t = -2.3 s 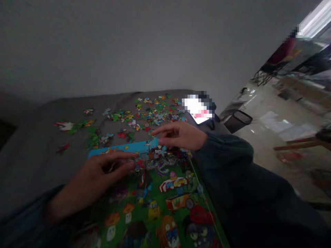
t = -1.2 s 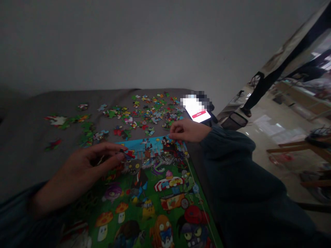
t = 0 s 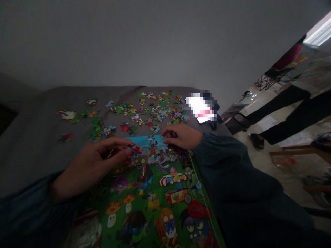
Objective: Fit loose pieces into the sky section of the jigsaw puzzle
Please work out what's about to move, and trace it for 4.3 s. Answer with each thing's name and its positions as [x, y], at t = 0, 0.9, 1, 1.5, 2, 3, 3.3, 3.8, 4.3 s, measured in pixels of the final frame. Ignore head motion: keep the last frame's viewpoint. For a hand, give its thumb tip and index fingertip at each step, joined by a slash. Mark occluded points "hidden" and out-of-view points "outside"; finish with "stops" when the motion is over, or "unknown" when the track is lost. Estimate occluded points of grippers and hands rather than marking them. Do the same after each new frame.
red and blue puzzle piece: hidden [129, 151] [128, 153] [131, 152] [137, 153] [136, 152] [141, 160] hidden hidden
dark green and grey puzzle piece: hidden hidden [154, 130] [158, 135] [148, 151] [157, 153] [145, 157] [180, 161] [170, 169]
right hand: [164, 142]/[162, 139] [168, 121]/[165, 113] [160, 130]/[154, 122] [158, 137]/[149, 133] [152, 153]/[144, 149] [160, 158]/[161, 153] [146, 159]/[140, 148] [182, 165]/[180, 165] [173, 174]/[174, 172]

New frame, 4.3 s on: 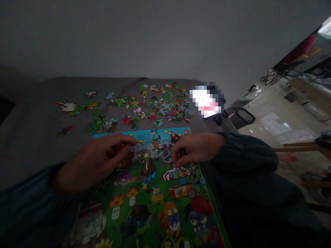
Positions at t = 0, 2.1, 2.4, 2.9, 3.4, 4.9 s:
red and green puzzle piece: [66, 130] [66, 130] [66, 130] [66, 130] [66, 130] [115, 140]
dark green and grey puzzle piece: [174, 164] [196, 178] [191, 177] hidden hidden hidden
left hand: [133, 148]/[137, 145] [123, 148]/[129, 141] [126, 143]/[129, 140] [49, 111]/[53, 107] [70, 134]/[67, 129] [115, 140]/[123, 137]
right hand: [177, 168]/[178, 167] [198, 180]/[199, 177] [194, 178]/[194, 175] [170, 135]/[172, 135] [168, 136]/[168, 137] outside/[202, 240]

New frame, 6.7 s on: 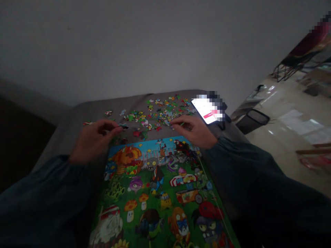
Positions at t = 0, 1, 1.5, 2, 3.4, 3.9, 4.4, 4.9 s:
blue and grey castle puzzle piece: [169, 124] [176, 149] [176, 142] [169, 145] [173, 144] stops
left hand: [124, 128]/[121, 129] [164, 184]/[175, 160] [165, 183]/[175, 159] [166, 185]/[175, 161] [165, 183]/[176, 162] [162, 179]/[170, 161] [159, 173]/[165, 168] [154, 168]/[165, 165]
right hand: [174, 127]/[170, 124] [179, 150]/[177, 153] [178, 141]/[176, 142] [171, 143]/[168, 145] [178, 141]/[174, 143] [178, 139]/[174, 142] [178, 147]/[174, 143] [180, 147]/[175, 143]

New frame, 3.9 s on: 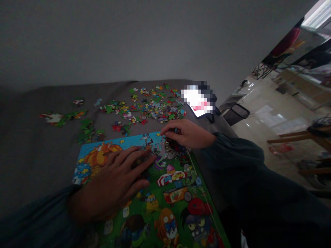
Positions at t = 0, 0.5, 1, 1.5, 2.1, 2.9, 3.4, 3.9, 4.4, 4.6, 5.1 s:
left hand: [147, 180]/[156, 159] [143, 174]/[150, 167] [138, 169]/[150, 164] [140, 168]/[152, 153] [139, 170]/[152, 157] [141, 170]/[152, 157] [140, 170]/[152, 157] [139, 169]/[152, 158] stops
right hand: [165, 135]/[161, 137] [166, 143]/[161, 138] [167, 143]/[162, 139] [167, 145]/[162, 144] [168, 152]/[163, 147] [166, 144]/[164, 145] [169, 152]/[168, 151] [170, 151]/[169, 151] [169, 154]/[167, 153] [168, 152]/[168, 150] [158, 150]/[166, 147]

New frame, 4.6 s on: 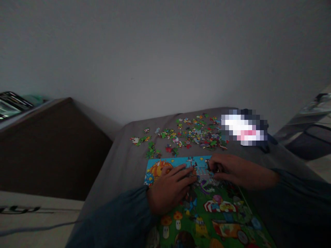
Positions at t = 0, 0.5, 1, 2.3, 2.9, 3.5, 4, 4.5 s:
left hand: [189, 187]/[197, 179] [188, 187]/[197, 179] [186, 184]/[197, 177] [187, 183]/[199, 176] [187, 180]/[191, 169] [184, 179]/[187, 166] stops
right hand: [213, 175]/[213, 172] [203, 171]/[211, 169] [214, 175]/[209, 174] [211, 173]/[207, 172] [205, 171]/[203, 167] [214, 170]/[203, 160] [221, 174]/[215, 173] [227, 188]/[214, 170]

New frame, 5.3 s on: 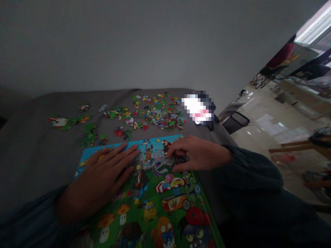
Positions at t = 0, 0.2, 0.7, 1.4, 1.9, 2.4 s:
right hand: [172, 173]/[168, 160] [166, 185]/[165, 170] [167, 183]/[159, 174] [169, 181]/[161, 173] stops

